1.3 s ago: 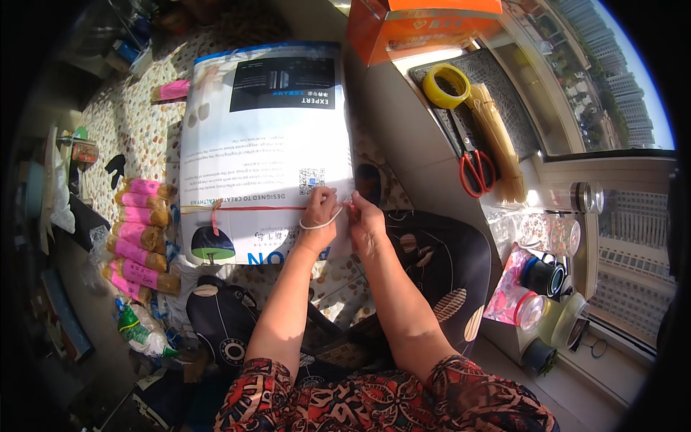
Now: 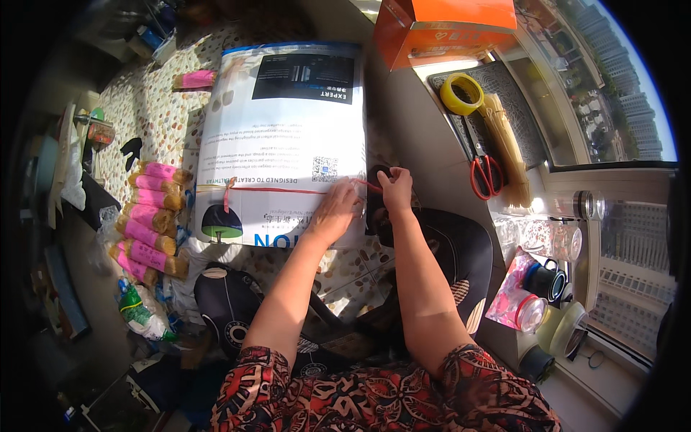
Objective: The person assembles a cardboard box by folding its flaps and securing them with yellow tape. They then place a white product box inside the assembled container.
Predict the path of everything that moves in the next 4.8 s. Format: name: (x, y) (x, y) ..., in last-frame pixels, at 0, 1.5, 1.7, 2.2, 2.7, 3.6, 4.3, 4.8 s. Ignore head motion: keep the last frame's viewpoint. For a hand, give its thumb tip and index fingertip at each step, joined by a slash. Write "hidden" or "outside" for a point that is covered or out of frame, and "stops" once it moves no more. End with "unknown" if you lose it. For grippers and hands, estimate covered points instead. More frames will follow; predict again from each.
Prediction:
large open cardboard box with white printed sides: (284, 146) (206, 198) (219, 208) (230, 219) (247, 189) (260, 203) (264, 148) (241, 197)
left hand: (351, 207)/(353, 199) (204, 299)/(211, 279) (209, 300)/(218, 279) (184, 267)/(175, 254) (189, 243)/(174, 225) (174, 230)/(161, 215) (187, 244)/(171, 232) (155, 239)/(149, 221)
right hand: (378, 174)/(387, 172) (300, 218)/(294, 202) (329, 255)/(326, 221) (290, 164)/(320, 122) (345, 143)/(345, 124) (305, 57)/(302, 56) (389, 80)/(397, 76) (367, 229)/(388, 224)

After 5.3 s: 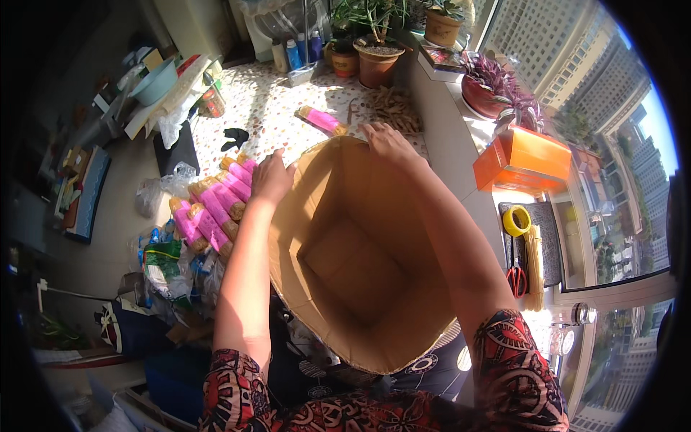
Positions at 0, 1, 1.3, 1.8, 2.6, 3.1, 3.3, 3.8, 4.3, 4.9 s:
large open cardboard box with white printed sides: (362, 254) (356, 258) (358, 259) (361, 259) (365, 263) (363, 263) (364, 258) (380, 232) (377, 234) (361, 248)
left hand: (294, 166)/(281, 152) (272, 199)/(269, 192) (251, 228)/(251, 223) (288, 301)/(273, 277) (352, 359)/(350, 356) (353, 361)/(350, 355) (416, 360)/(419, 326) (416, 309)/(420, 308) (346, 323)/(358, 318) (322, 349)/(330, 322)
right hand: (361, 144)/(363, 129) (415, 187)/(415, 182) (447, 216)/(453, 215) (477, 255)/(477, 246) (379, 368)/(383, 364) (443, 325)/(435, 304) (463, 310)/(456, 294) (456, 299)/(453, 291) (405, 330)/(397, 317) (411, 346)/(408, 319)

